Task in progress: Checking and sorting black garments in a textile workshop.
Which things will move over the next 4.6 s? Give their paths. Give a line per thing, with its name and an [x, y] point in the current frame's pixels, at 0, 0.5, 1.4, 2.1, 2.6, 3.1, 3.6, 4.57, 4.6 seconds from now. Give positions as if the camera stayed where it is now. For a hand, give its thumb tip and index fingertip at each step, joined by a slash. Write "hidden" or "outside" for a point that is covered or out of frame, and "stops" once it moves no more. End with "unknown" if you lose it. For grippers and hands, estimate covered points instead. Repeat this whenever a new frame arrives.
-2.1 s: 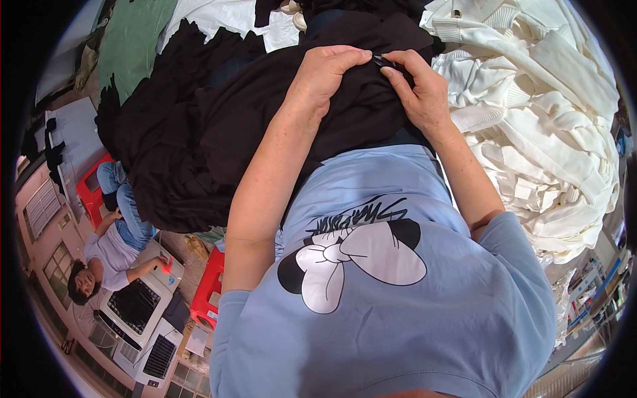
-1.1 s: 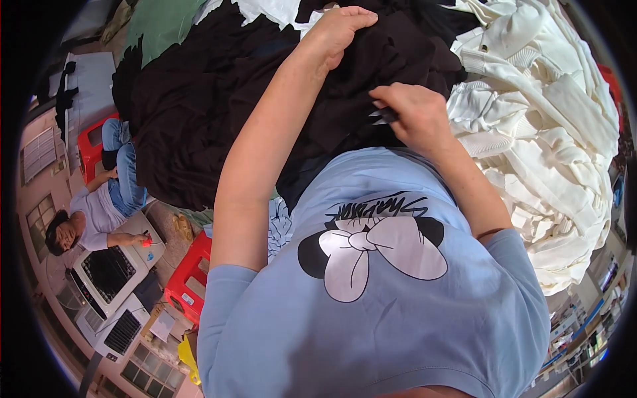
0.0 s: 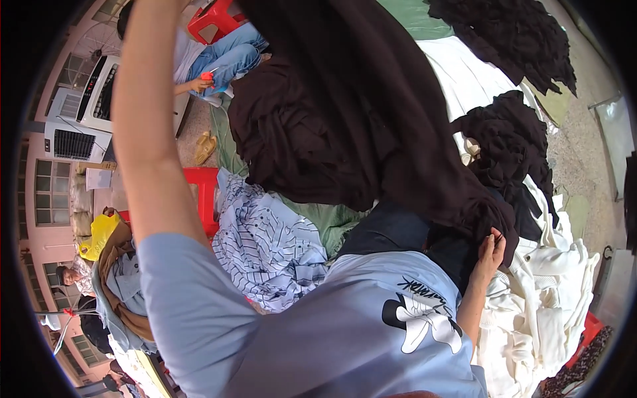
small black thread snips: hidden hidden hidden hidden [450, 227] [453, 204] [449, 259] hidden hidden
black button shirt: [348, 60] [294, 14] hidden hidden hidden hidden hidden hidden hidden
black button shirt: [473, 211] [449, 197] [451, 231] [429, 246] [418, 207] [422, 211] [420, 219] [436, 209] [441, 208]
right hand: [492, 235]/[490, 230] [487, 240]/[485, 237] [516, 284]/[520, 281] [530, 311]/[530, 313] [448, 227]/[447, 217] [450, 205]/[455, 186] [434, 270]/[441, 250] [503, 239]/[506, 232] [505, 235]/[508, 228]

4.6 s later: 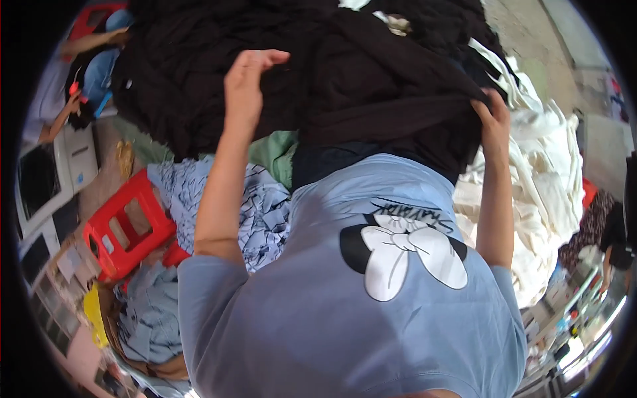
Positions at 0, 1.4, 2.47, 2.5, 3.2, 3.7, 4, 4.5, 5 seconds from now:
small black thread snips: hidden hidden [391, 111] [395, 120] [444, 126] [358, 97] [396, 88] [401, 88] [390, 122]
black button shirt: [383, 90] [404, 109] [339, 89] [340, 90] [361, 96] [336, 105] [333, 102] [344, 96] [360, 83]
left hand: [261, 55]/[270, 66] [390, 100]/[392, 70] [256, 110]/[248, 87] [252, 107]/[240, 82] [319, 100]/[305, 95] [300, 120]/[295, 110] [290, 118]/[286, 111] [298, 83]/[290, 72] [357, 92]/[365, 101]
right hand: [473, 100]/[473, 92] [458, 99]/[458, 93] [396, 117]/[390, 99] [398, 124]/[393, 108] [446, 131]/[442, 115] [347, 119]/[342, 106] [376, 107]/[384, 98] [387, 88]/[390, 79] [391, 118]/[390, 105]

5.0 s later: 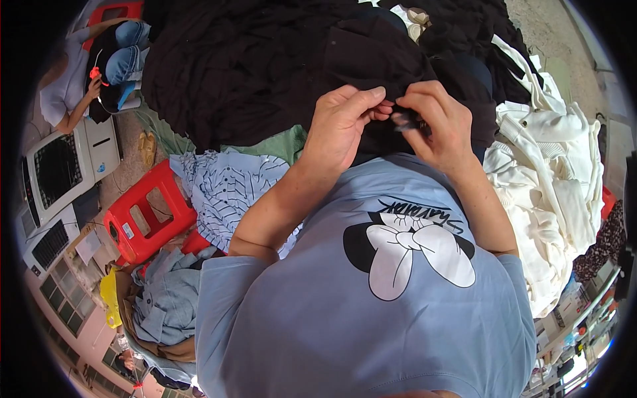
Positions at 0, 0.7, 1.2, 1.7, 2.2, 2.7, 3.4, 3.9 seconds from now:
small black thread snips: [408, 120] [415, 92] [416, 90] [417, 90] [427, 90] [417, 108] [444, 106] [414, 92]
left hand: [375, 89]/[383, 98] [396, 99]/[404, 100] [396, 96]/[405, 96] [396, 99]/[403, 99] [395, 98]/[402, 99] [397, 92]/[414, 103] [360, 77]/[374, 89] [392, 92]/[413, 99]
right hand: [410, 117]/[408, 103] [415, 100]/[423, 88] [416, 97]/[424, 89] [418, 95]/[424, 88] [422, 96]/[428, 89] [408, 104]/[409, 94] [429, 104]/[434, 96] [414, 101]/[423, 86]

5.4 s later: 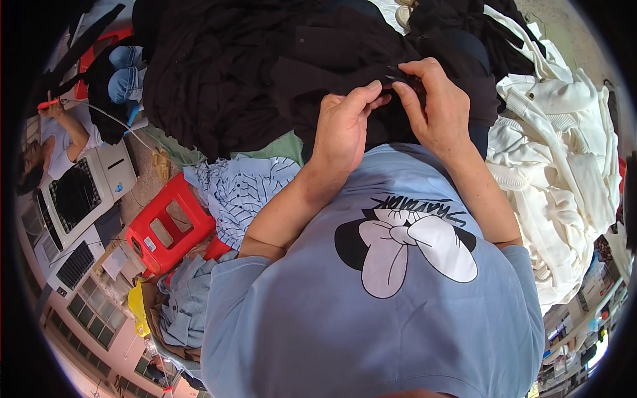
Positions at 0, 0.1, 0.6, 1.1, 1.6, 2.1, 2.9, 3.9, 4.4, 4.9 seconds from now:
small black thread snips: [402, 76] [402, 74] [405, 76] [405, 75] [398, 84] [415, 76] [433, 94] [399, 87] [395, 85] [409, 83]
left hand: [371, 83]/[391, 86] [371, 83]/[390, 86] [369, 86]/[390, 87] [372, 88]/[392, 87] [375, 93]/[390, 96] [374, 91]/[389, 92] [339, 77]/[370, 84] [369, 88]/[385, 96] stops
right hand: [397, 85]/[405, 70] [399, 83]/[407, 69] [404, 83]/[410, 71] [403, 83]/[409, 71] [402, 88]/[401, 75] [404, 77]/[406, 65] [429, 93]/[426, 79] [401, 94]/[407, 82] [400, 93]/[404, 80] [405, 91]/[411, 81]

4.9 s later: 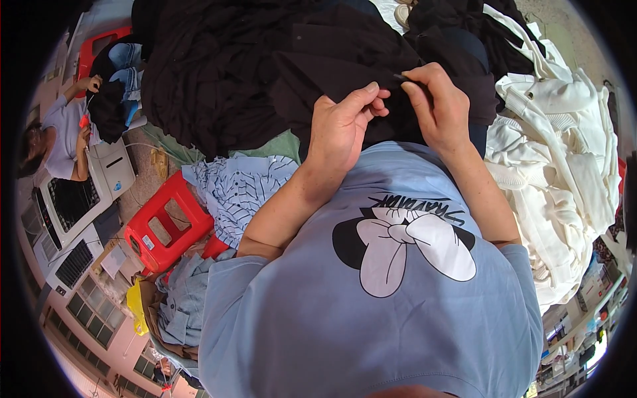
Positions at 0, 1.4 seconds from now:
small black thread snips: [406, 81] [426, 67]
black button shirt: [356, 67] [333, 79]
left hand: [368, 86]/[382, 94] [321, 76]/[303, 71]
right hand: [403, 88]/[408, 78] [414, 70]/[412, 69]

